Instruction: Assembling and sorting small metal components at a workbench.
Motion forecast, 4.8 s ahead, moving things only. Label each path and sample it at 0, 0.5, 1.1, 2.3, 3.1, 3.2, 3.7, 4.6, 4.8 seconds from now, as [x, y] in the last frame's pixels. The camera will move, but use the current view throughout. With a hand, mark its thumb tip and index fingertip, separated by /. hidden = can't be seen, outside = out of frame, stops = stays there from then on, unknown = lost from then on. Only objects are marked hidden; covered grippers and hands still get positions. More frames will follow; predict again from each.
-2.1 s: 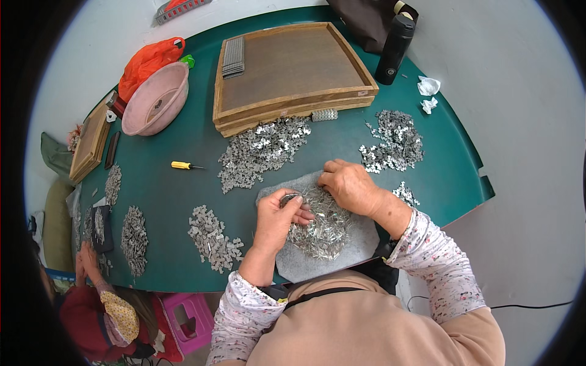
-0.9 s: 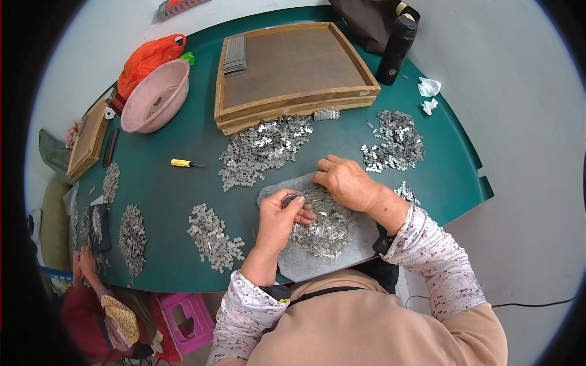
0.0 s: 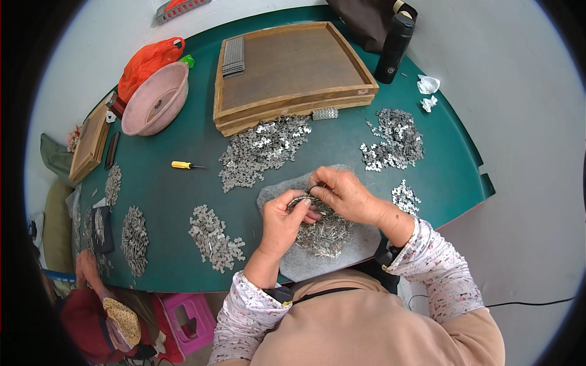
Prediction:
linked metal watch band: [299, 199] [303, 202] [297, 201] [286, 203] [293, 203] [295, 202] [299, 204] [287, 202] [283, 205]
left hand: [308, 200]/[312, 196] [310, 203]/[314, 200] [308, 200]/[312, 203] [301, 201]/[303, 198] [303, 201]/[308, 200] [305, 201]/[309, 200] [309, 203]/[311, 200] [300, 202]/[302, 199] [295, 203]/[298, 199]
right hand: [315, 189]/[316, 185] [316, 196]/[315, 189] [316, 213]/[314, 195] [394, 191]/[394, 186] [383, 197]/[384, 191] [380, 193]/[382, 188] [322, 207]/[321, 198] [339, 179]/[336, 173] [328, 179]/[326, 175]

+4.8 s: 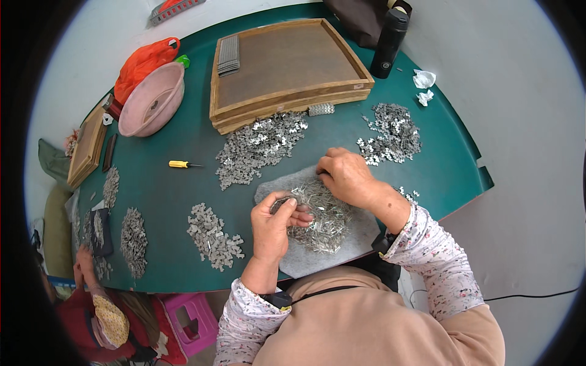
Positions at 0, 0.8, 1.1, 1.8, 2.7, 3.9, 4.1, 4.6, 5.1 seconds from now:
linked metal watch band: [281, 201] [273, 203] [274, 202] [271, 205] [292, 204] [296, 204] [302, 203] [293, 207] [301, 208]
left hand: [293, 199]/[296, 195] [285, 201]/[288, 197] [285, 201]/[287, 197] [284, 202]/[285, 200] [302, 205]/[305, 199] [306, 204]/[311, 200] [309, 205]/[314, 201] [306, 205]/[311, 204] [311, 208]/[315, 205]
right hand: [325, 175]/[324, 171] [309, 187]/[306, 182] [314, 187]/[311, 181] [309, 186]/[305, 183] [310, 194]/[307, 191] [325, 201]/[327, 197] [320, 203]/[323, 197] [331, 207]/[326, 199] [326, 218]/[323, 211]

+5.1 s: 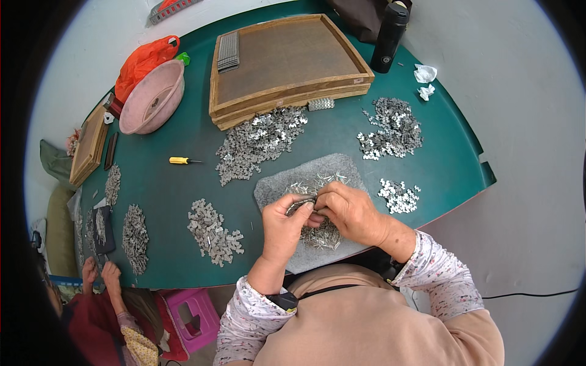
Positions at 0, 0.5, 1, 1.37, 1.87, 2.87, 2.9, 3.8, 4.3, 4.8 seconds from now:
linked metal watch band: [300, 202] [304, 202] [302, 206] [298, 208] [303, 206] [299, 207] [300, 206] [308, 182] [316, 138] [323, 110]
left hand: [311, 202]/[315, 200] [312, 204]/[314, 197] [314, 206]/[314, 204] [312, 209]/[312, 206] [314, 209]/[315, 202] [304, 205]/[307, 199] [305, 204]/[307, 198] [294, 176]/[309, 182] [310, 145]/[308, 145] [317, 117]/[308, 115]
right hand: [326, 213]/[322, 205] [322, 204]/[324, 198] [323, 203]/[327, 196] [323, 208]/[324, 202] [323, 198]/[324, 193] [313, 216]/[316, 202] [313, 214]/[316, 201] [321, 180]/[318, 171] [329, 138]/[328, 134] [333, 114]/[335, 109]

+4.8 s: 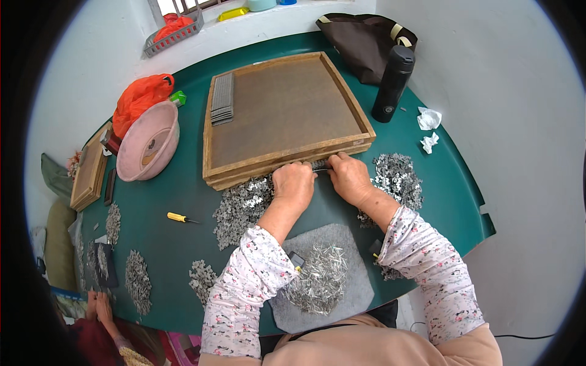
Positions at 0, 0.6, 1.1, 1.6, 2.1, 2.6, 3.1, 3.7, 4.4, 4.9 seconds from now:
small metal link assembly: hidden hidden hidden hidden [246, 287] [284, 272] [287, 259] [271, 246] [269, 249] [272, 257]
left hand: [314, 176]/[305, 174] [265, 213]/[257, 211] [235, 291]/[232, 285] [240, 293]/[235, 289] [252, 290]/[248, 290] [289, 274]/[287, 267] [290, 262]/[286, 256] [274, 251]/[275, 245] [271, 253]/[272, 249] [274, 258]/[276, 255]
right hand: [331, 172]/[333, 167] [331, 191]/[334, 184] [316, 264]/[319, 259] [305, 282]/[305, 276] [284, 296]/[281, 287] [296, 274]/[298, 269] [296, 261]/[294, 255] [298, 212]/[293, 203] [290, 213]/[290, 209] [282, 260]/[280, 252]

